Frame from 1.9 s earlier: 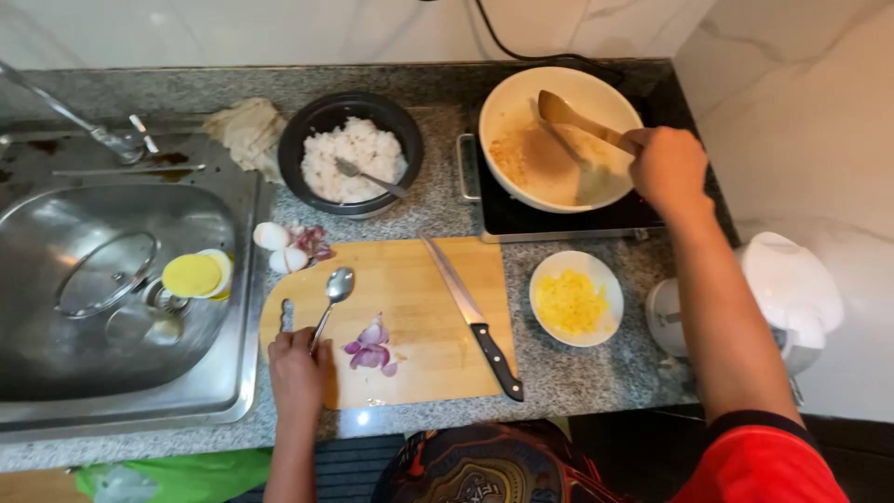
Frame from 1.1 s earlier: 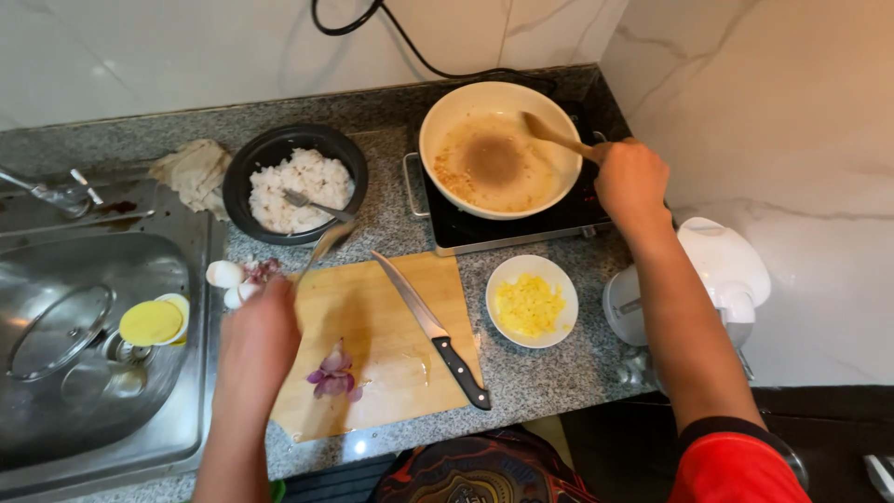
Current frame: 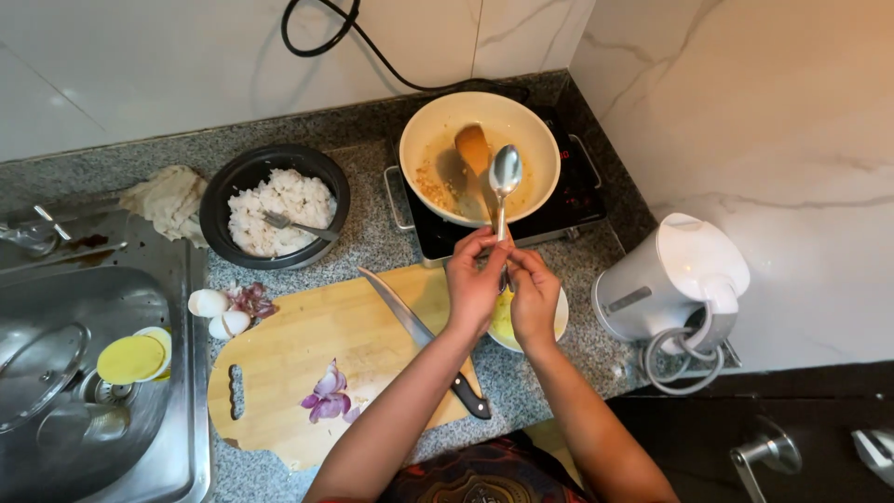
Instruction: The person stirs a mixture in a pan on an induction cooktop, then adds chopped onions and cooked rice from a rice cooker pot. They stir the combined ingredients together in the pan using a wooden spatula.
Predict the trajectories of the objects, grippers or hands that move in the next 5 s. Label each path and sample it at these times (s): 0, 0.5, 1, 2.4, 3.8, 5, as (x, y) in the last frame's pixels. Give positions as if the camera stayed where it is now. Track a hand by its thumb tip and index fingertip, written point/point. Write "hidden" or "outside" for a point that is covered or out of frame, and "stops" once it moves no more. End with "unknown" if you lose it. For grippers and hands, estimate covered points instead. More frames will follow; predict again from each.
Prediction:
wooden spatula: (485, 184) (460, 184) (385, 231) (383, 239) (383, 245) (390, 255)
metal spoon: (501, 210) (505, 222) (545, 187) (522, 171) (464, 147) (553, 166)
left hand: (510, 242)/(506, 239) (491, 244)/(495, 231) (395, 271)/(386, 252) (388, 300)/(378, 271) (388, 307)/(378, 277) (392, 318)/(384, 286)
right hand: (510, 270)/(496, 249) (497, 266)/(488, 279) (560, 194)/(563, 200) (558, 162)/(555, 164) (487, 162)/(480, 159) (587, 149)/(579, 148)

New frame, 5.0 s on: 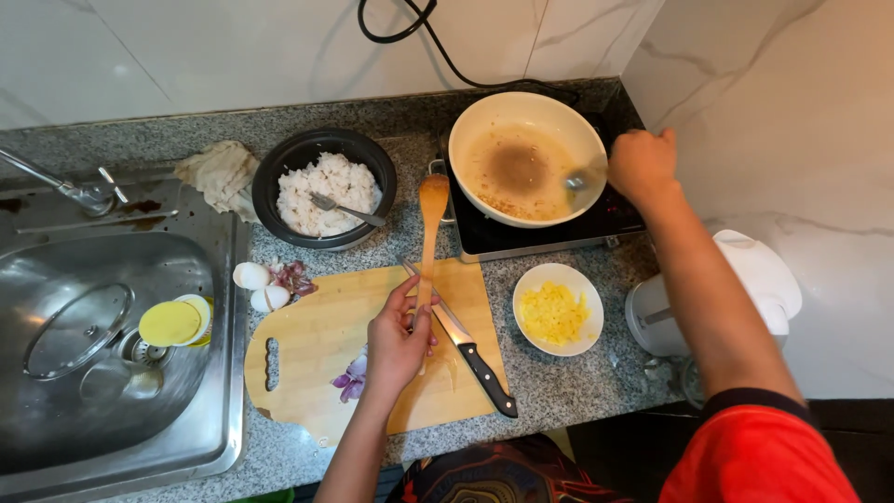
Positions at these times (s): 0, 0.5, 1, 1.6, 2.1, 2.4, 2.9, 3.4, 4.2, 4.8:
wooden spatula: (429, 247) (426, 252) (437, 254) (456, 256) (458, 257) (459, 257) (459, 257) (461, 257) (460, 243) (450, 218)
metal spoon: (594, 175) (525, 170) (522, 192) (524, 208) (526, 211) (527, 211) (527, 211) (521, 209) (514, 204) (529, 185)
browned garlic bits: (497, 200) (497, 200) (499, 193) (518, 200) (524, 203) (524, 203) (521, 204) (504, 203) (495, 194) (511, 171)
left hand: (426, 310)/(419, 278) (423, 315)/(416, 282) (434, 313)/(426, 282) (450, 316)/(443, 285) (451, 318)/(445, 288) (453, 318)/(445, 288) (453, 318)/(446, 288) (453, 317)/(446, 287) (452, 299)/(446, 270) (442, 287)/(437, 247)
right hand: (632, 160)/(623, 158) (562, 177)/(550, 163) (553, 208)/(529, 193) (568, 230)/(546, 209) (563, 230)/(545, 214) (564, 231)/(546, 216) (567, 236)/(546, 215) (559, 222)/(540, 210) (548, 216)/(529, 207) (569, 204)/(554, 194)

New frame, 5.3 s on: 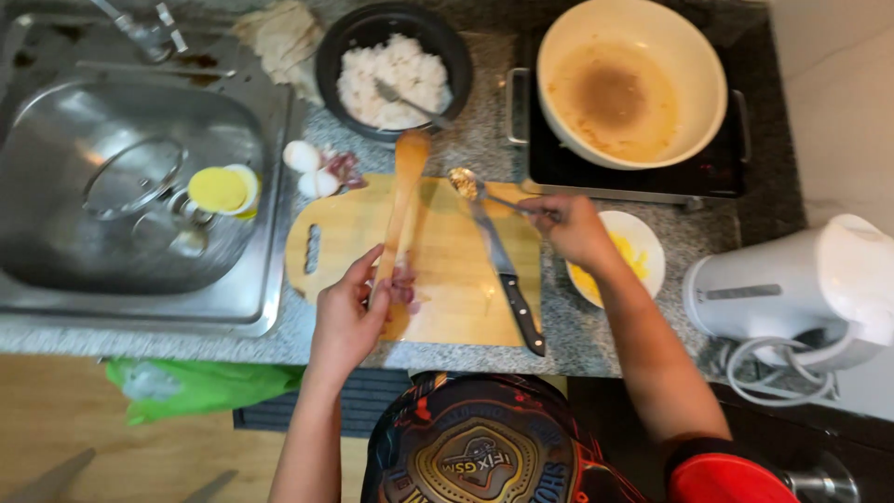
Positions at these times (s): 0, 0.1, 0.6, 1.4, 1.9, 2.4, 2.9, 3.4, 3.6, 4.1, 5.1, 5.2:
wooden spatula: (398, 214) (374, 228) (344, 261) (349, 240) (391, 267) (367, 274) (434, 184) (565, 77) (564, 76) (574, 86) (581, 50) (581, 54)
metal spoon: (497, 200) (476, 204) (424, 208) (425, 212) (437, 205) (633, 82) (663, 103) (698, 120) (686, 136) (623, 120) (608, 101) (610, 102)
browned garlic bits: (462, 183) (442, 190) (397, 203) (394, 216) (402, 212) (409, 209) stops
left hand: (382, 288)/(378, 250) (359, 303)/(354, 266) (336, 324)/(331, 291) (341, 309)/(336, 274) (385, 346)/(377, 311) (357, 359)/(347, 324) (407, 274)/(406, 229) (540, 101)/(537, 88) (535, 89)/(533, 78) (547, 95)/(547, 78) (548, 81)/(528, 82) (537, 85)/(526, 99)
right hand: (534, 224)/(522, 208) (510, 226)/(498, 212) (458, 225)/(441, 212) (462, 228)/(447, 222) (475, 235)/(456, 215) (681, 113)/(670, 93) (724, 115)/(716, 95) (756, 102)/(749, 112) (738, 101)/(742, 109) (660, 90)/(659, 102) (650, 84)/(650, 99) (650, 93)/(646, 99)

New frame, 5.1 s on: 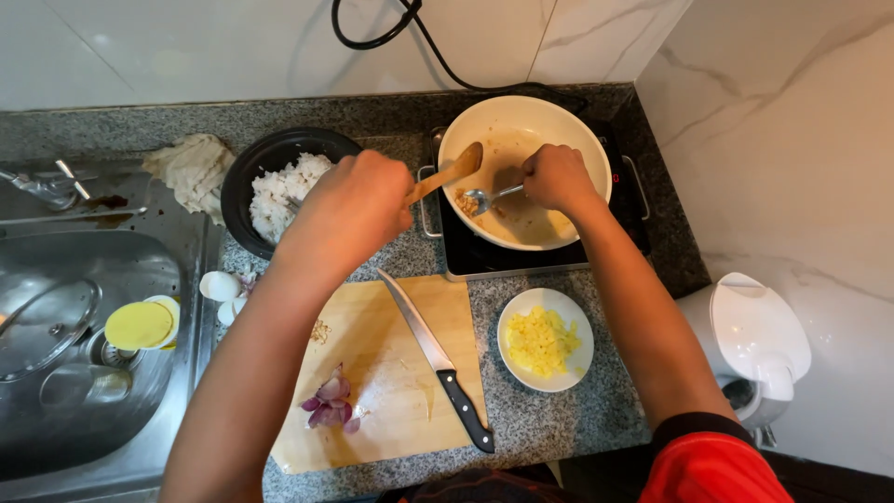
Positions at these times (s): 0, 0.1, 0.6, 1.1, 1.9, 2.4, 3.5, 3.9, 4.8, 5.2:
wooden spatula: (426, 186) (423, 192) (409, 252) (406, 266) (406, 267) (406, 269) (287, 365) (311, 387) (279, 386) (373, 293)
metal spoon: (497, 194) (499, 196) (502, 216) (501, 222) (502, 219) (502, 218) (382, 303) (375, 317) (388, 306) (567, 210)
left hand: (401, 216)/(384, 218) (387, 224)/(383, 236) (383, 293)/(390, 287) (383, 312)/(385, 306) (381, 315)/(384, 305) (379, 315)/(384, 302) (262, 430)/(266, 404) (292, 463)/(293, 431) (259, 480)/(253, 449) (345, 368)/(345, 342)
right hand: (530, 177)/(533, 188) (530, 185)/(529, 190) (535, 233)/(522, 217) (531, 240)/(516, 226) (529, 239)/(514, 223) (538, 241)/(524, 223) (424, 307)/(407, 301) (403, 319)/(389, 313) (430, 319)/(414, 305) (596, 239)/(589, 224)

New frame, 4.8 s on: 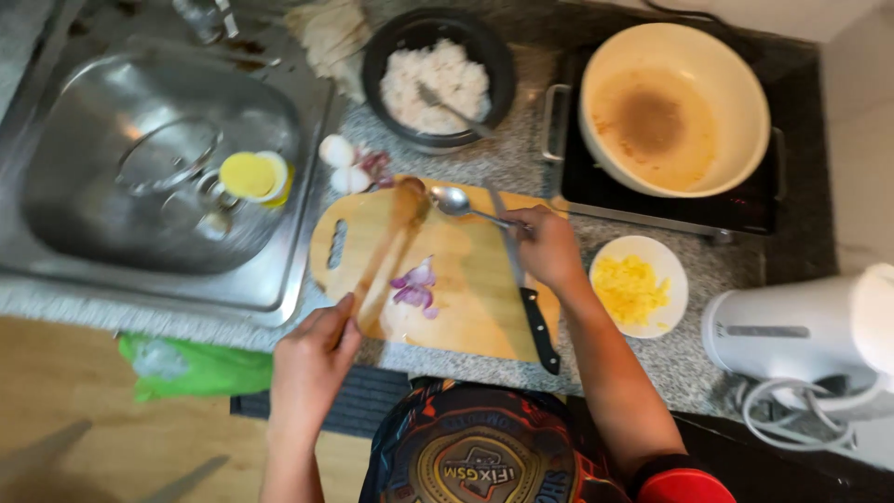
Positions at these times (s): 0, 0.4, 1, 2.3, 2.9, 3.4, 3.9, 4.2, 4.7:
wooden spatula: (380, 251) (491, 183) (558, 145) (575, 107) (566, 126) (561, 146) stops
metal spoon: (479, 212) (690, 158) (652, 131) (633, 153) (625, 155) stops
left hand: (350, 327)/(349, 300) (448, 248)/(453, 223) (516, 200)/(523, 177) (537, 132)/(542, 133) (528, 158)/(535, 151) (520, 185)/(528, 171) (513, 195)/(526, 171) (509, 200)/(520, 173) (513, 203)/(529, 175)
right hand: (518, 235)/(505, 218) (714, 195)/(710, 179) (668, 154)/(650, 131) (648, 190)/(643, 163) (646, 199)/(639, 164) (657, 169)/(639, 157) (652, 178)/(642, 154) (647, 184)/(633, 157) (651, 177)/(636, 160)

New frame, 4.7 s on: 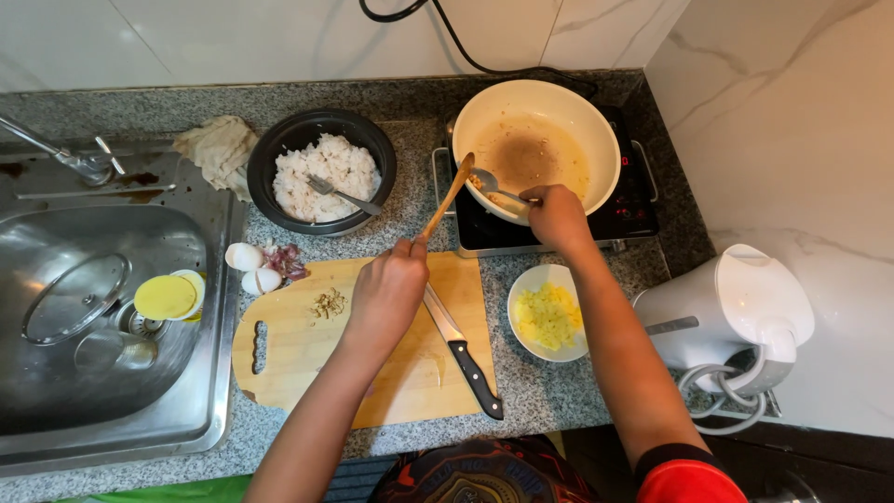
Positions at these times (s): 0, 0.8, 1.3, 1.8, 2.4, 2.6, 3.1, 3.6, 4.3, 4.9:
wooden spatula: (440, 210) (360, 209) (247, 297) (300, 269) (435, 181) (447, 177) (470, 167) (488, 163) (504, 176) (489, 153)
metal spoon: (506, 193) (500, 181) (353, 272) (436, 219) (526, 185) (555, 178) (546, 202) (547, 200) (526, 198) (517, 195)
left hand: (410, 265)/(419, 236) (344, 268)/(343, 247) (242, 361)/(237, 339) (281, 336)/(281, 312) (407, 237)/(410, 216) (424, 218)/(426, 206) (445, 165)/(446, 174) (461, 150)/(462, 158) (485, 155)/(484, 166) (454, 160)/(454, 169)
right hand: (537, 210)/(522, 197) (536, 197)/(521, 187) (395, 288)/(372, 274) (475, 242)/(462, 226) (570, 196)/(544, 187) (600, 198)/(581, 182) (580, 220)/(565, 204) (586, 220)/(565, 205) (551, 214)/(539, 199) (550, 219)/(534, 198)

